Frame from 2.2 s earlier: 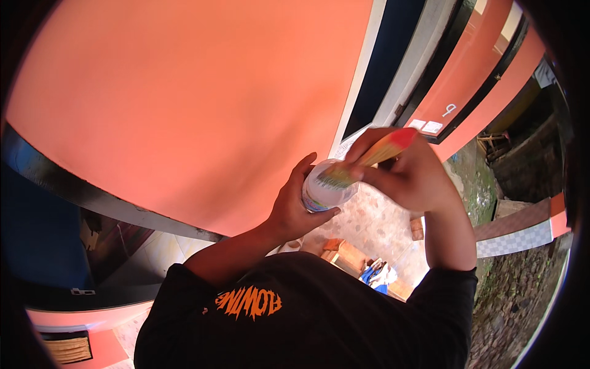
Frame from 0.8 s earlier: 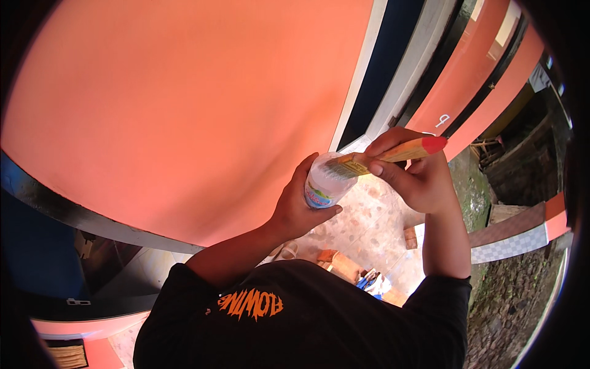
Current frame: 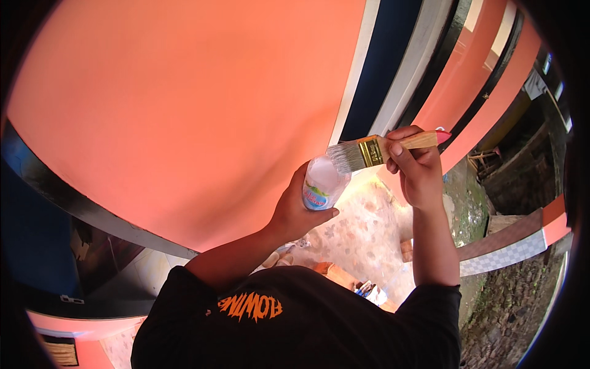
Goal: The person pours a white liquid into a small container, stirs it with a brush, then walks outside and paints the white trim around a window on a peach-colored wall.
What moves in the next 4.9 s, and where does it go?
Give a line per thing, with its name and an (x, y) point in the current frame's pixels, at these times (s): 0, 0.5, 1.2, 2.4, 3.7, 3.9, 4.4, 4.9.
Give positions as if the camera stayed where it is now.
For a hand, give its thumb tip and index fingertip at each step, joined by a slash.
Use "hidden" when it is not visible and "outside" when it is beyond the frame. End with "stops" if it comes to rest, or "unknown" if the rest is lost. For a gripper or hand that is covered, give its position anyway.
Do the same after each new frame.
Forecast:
small plastic paint cup: (324, 183) (309, 175) (277, 183) (273, 188) (267, 185) (262, 188) stops
wooden paintbrush with red tip: (387, 148) (401, 106) (375, 90) (419, 22) (363, 140) (370, 115) (380, 84) (376, 103)
left hand: (335, 213)/(319, 161) (324, 204)/(307, 164) (298, 210)/(284, 178) (295, 213)/(278, 182) (288, 212)/(275, 176) (287, 214)/(273, 177) (284, 212)/(270, 179) (285, 214)/(273, 182)
right hand: (392, 144)/(389, 138) (411, 110)/(404, 103) (375, 91)/(379, 89) (409, 12)/(409, 11) (361, 138)/(361, 135) (366, 112)/(368, 109) (373, 83)/(374, 79) (370, 101)/(370, 98)

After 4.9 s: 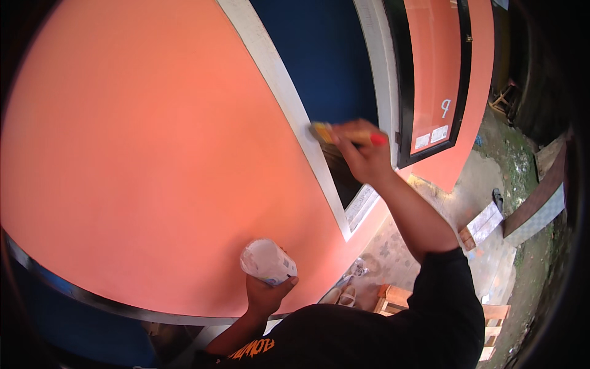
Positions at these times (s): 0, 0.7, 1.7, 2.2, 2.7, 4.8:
small plastic paint cup: (268, 262) (270, 268) (269, 271) (268, 273) (278, 276) (267, 291)
wooden paintbrush with red tip: (345, 136) (320, 73) (328, 43) (397, 170) (436, 252) (427, 283)
left hand: (296, 279)/(278, 253) (297, 284)/(278, 259) (294, 288)/(276, 263) (293, 290)/(278, 263) (303, 296)/(280, 257) (284, 311)/(276, 280)
right hand: (338, 137)/(336, 134) (306, 73)/(311, 69) (314, 41)/(318, 41) (392, 168)/(395, 164) (438, 250)/(438, 247) (429, 281)/(431, 278)

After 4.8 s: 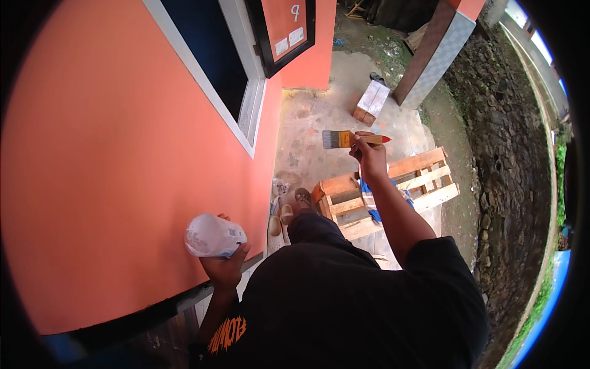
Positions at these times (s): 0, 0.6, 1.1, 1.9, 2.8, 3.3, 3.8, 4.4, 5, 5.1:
small plastic paint cup: (215, 237) (227, 134) (240, 52) (216, 61) (272, 54) (283, 61) (291, 80) (301, 81) (300, 90) (302, 91)
wooden paintbrush with red tip: (356, 139) (343, 66) (294, 32) (215, 38) (250, 43) (257, 50) (265, 56) (278, 55) (281, 58) (282, 58)
left hand: (247, 245)/(214, 220) (258, 140)/(219, 119) (265, 49)/(223, 54) (239, 54)/(202, 66) (286, 43)/(259, 58) (297, 51)/(269, 60) (308, 67)/(277, 81) (319, 69)/(287, 83) (320, 80)/(289, 91) (321, 80)/(289, 91)
right hand: (356, 136)/(356, 134) (345, 63)/(343, 64) (294, 28)/(293, 28) (219, 34)/(216, 37) (248, 42)/(247, 44) (256, 48)/(253, 51) (265, 55)/(263, 57) (277, 56)/(276, 57) (281, 59)/(279, 60) (281, 58)/(280, 60)

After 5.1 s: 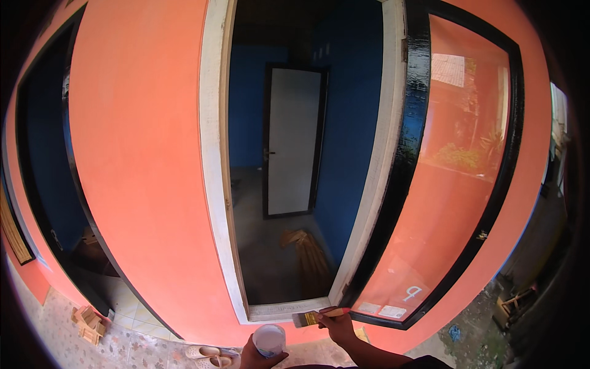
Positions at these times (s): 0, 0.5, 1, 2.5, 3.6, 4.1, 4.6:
small plastic paint cup: (269, 340) (268, 340) (262, 346) (272, 350) (265, 352) (255, 353) outside
wooden paintbrush with red tip: (321, 316) (322, 317) (313, 319) (264, 326) (255, 337) (247, 333) (261, 308)
left hand: (289, 355)/(268, 330) (286, 356)/(267, 331) (282, 359)/(260, 334) (284, 363)/(262, 339) (279, 367)/(256, 342) (273, 366)/(248, 343) outside/(189, 363)
right hand: (318, 315)/(320, 316) (318, 317)/(320, 317) (311, 318)/(314, 317) (267, 334)/(264, 328) (257, 343)/(254, 337) (250, 340)/(247, 333) (259, 313)/(259, 307)

